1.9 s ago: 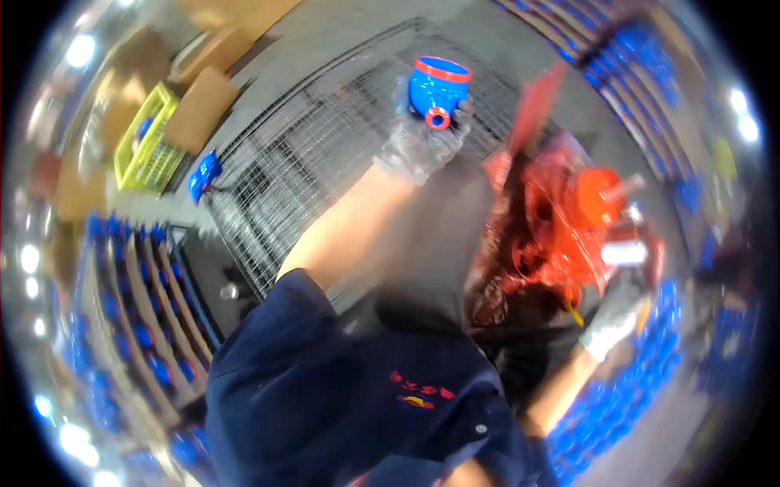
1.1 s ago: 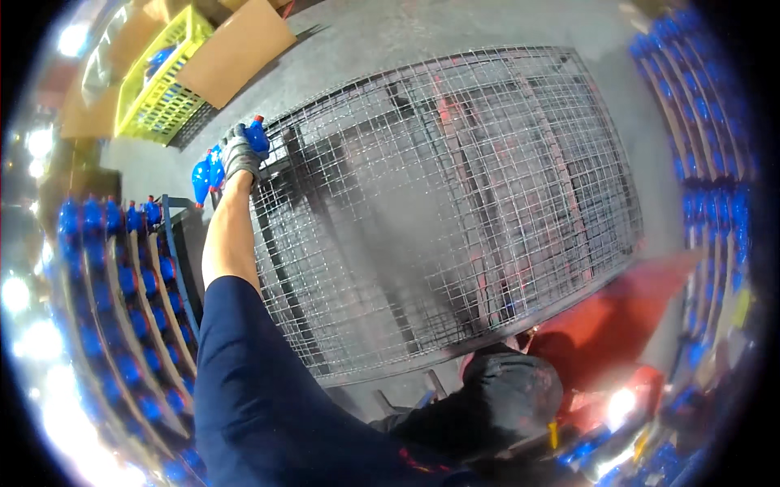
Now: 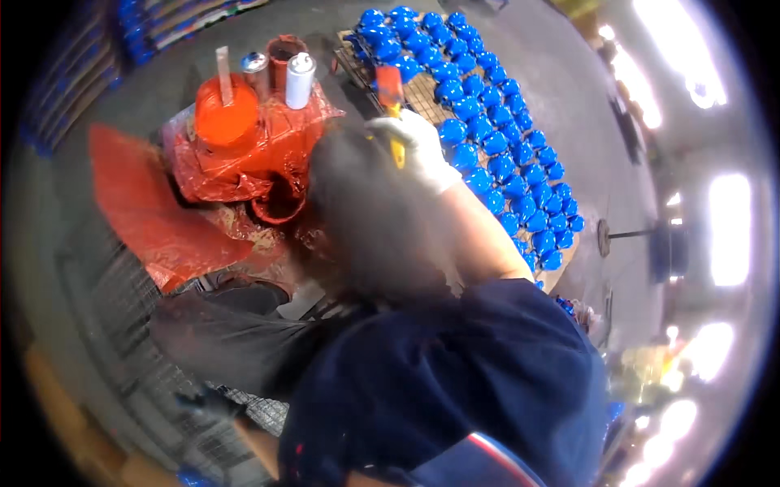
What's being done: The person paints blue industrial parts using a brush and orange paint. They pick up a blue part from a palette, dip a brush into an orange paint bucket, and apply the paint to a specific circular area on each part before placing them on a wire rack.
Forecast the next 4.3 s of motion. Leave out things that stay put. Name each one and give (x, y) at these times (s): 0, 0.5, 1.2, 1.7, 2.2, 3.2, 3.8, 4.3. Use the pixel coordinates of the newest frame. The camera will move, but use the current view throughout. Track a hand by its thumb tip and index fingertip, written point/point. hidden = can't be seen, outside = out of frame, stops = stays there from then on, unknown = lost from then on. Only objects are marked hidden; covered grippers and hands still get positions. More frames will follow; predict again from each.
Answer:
blue cast part with orange rims: hidden hidden (300, 255) (290, 289) (292, 286) (213, 301) (110, 217) (120, 229)
yellow-handled paintbrush: (394, 112) (433, 111) (299, 109) (293, 167) (298, 181) (316, 159) (307, 174) (295, 182)
left hand: (193, 381)/(174, 396) (95, 297)/(68, 303) (263, 289)/(293, 230) (303, 297)/(256, 267) (316, 303)/(259, 260) (228, 312)/(254, 284) (98, 231)/(105, 191) (103, 235)/(114, 197)
right hand: (385, 138)/(369, 128) (430, 125)/(429, 125) (336, 104)/(287, 94) (284, 186)/(280, 171) (291, 214)/(283, 198) (310, 174)/(307, 167) (313, 189)/(301, 187) (304, 192)/(289, 190)

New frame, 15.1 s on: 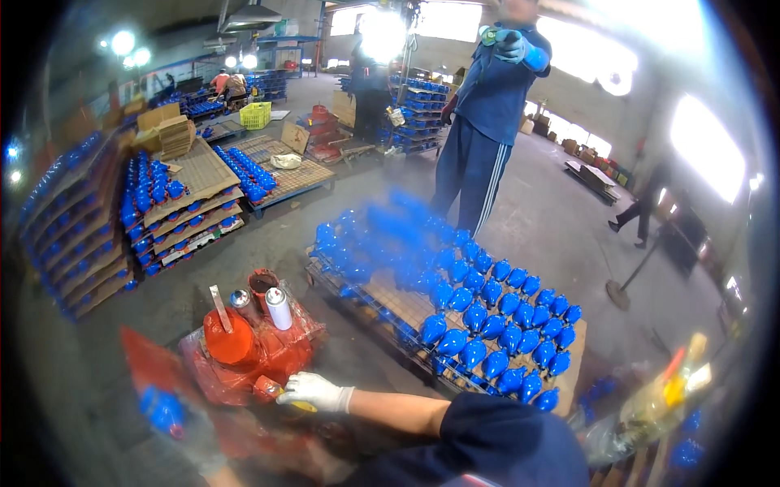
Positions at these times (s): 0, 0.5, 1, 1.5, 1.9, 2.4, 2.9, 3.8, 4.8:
blue cast part with orange rims: (163, 410) (165, 410) (168, 410) (165, 407) (166, 409) (162, 407) (162, 411) (176, 416) (287, 419)
yellow-handled paintbrush: (285, 396) (285, 396) (288, 395) (287, 395) (286, 396) (287, 399) (304, 369) (268, 348) (280, 347)
left hand: (157, 423)/(164, 396) (155, 426)/(168, 396) (155, 423)/(172, 393) (152, 425)/(166, 391) (150, 426)/(159, 393) (155, 419)/(163, 392) (161, 423)/(166, 393) (155, 430)/(175, 393) (290, 432)/(273, 410)
right hand: (297, 401)/(282, 401) (296, 403)/(281, 403) (300, 400)/(283, 399) (297, 400)/(284, 400) (297, 402)/(284, 400) (299, 404)/(283, 404) (296, 372)/(290, 368) (272, 346)/(260, 348) (270, 341)/(276, 339)

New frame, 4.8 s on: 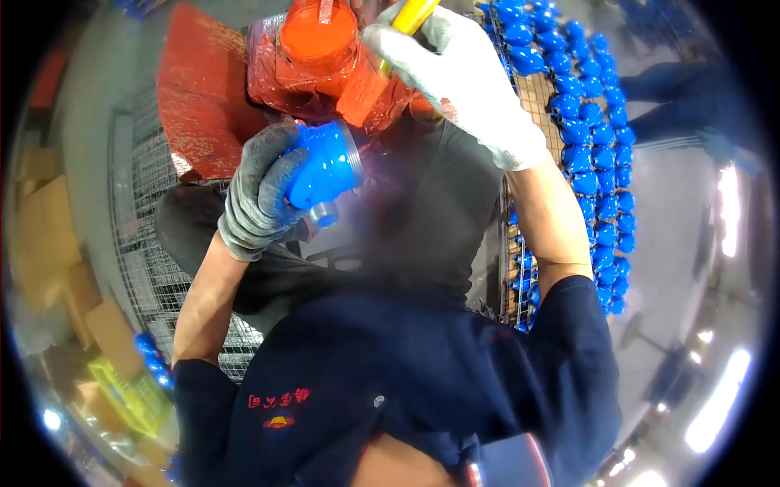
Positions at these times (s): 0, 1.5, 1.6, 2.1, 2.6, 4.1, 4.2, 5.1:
blue cast part with orange rims: (319, 168) (256, 149) (249, 161) (277, 187) (343, 215) (344, 195) (346, 195) (290, 139)
yellow-handled paintbrush: (388, 55) (394, 145) (393, 129) (472, 115) (360, 88) (345, 86) (346, 86) (420, 86)
left hand: (312, 184)/(306, 147) (195, 155)/(279, 117) (198, 157)/(292, 132) (235, 155)/(301, 141) (349, 249)/(336, 173) (357, 224)/(338, 158) (356, 223)/(337, 157) (246, 135)/(314, 129)
right hand: (376, 35)/(388, 41) (393, 170)/(386, 146) (401, 155)/(394, 132) (470, 131)/(478, 112) (331, 89)/(359, 90) (324, 92)/(349, 85) (325, 94)/(352, 88) (411, 100)/(407, 81)

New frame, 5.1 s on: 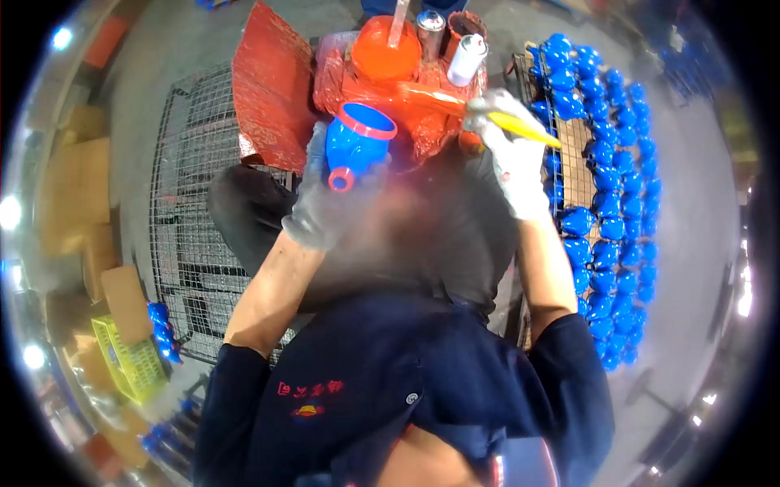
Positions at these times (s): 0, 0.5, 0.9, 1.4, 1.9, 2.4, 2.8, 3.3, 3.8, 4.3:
blue cast part with orange rims: (357, 142) (376, 155) (355, 133) (329, 112) (380, 126) (395, 130) (96, 213) (168, 284) (160, 295) hidden
yellow-handled paintbrush: (478, 113) (429, 120) (454, 124) (481, 104) (496, 107) (476, 119) (510, 91) (446, 72) (380, 60) (390, 102)
left hand: (319, 130)/(378, 138) (339, 128)/(390, 136) (319, 126)/(386, 132) (299, 107)/(364, 106) (389, 156)/(363, 94) (384, 159)/(382, 99) (214, 144)/(158, 138) (175, 283)/(165, 297) (164, 286)/(153, 295) (230, 257)/(218, 257)
right hand: (469, 124)/(467, 108) (409, 138)/(407, 121) (446, 143)/(444, 125) (473, 119)/(473, 106) (484, 124)/(491, 103) (463, 126)/(462, 109) (504, 94)/(505, 84) (398, 50)/(414, 52) (358, 74)/(369, 64) (370, 120)/(355, 95)

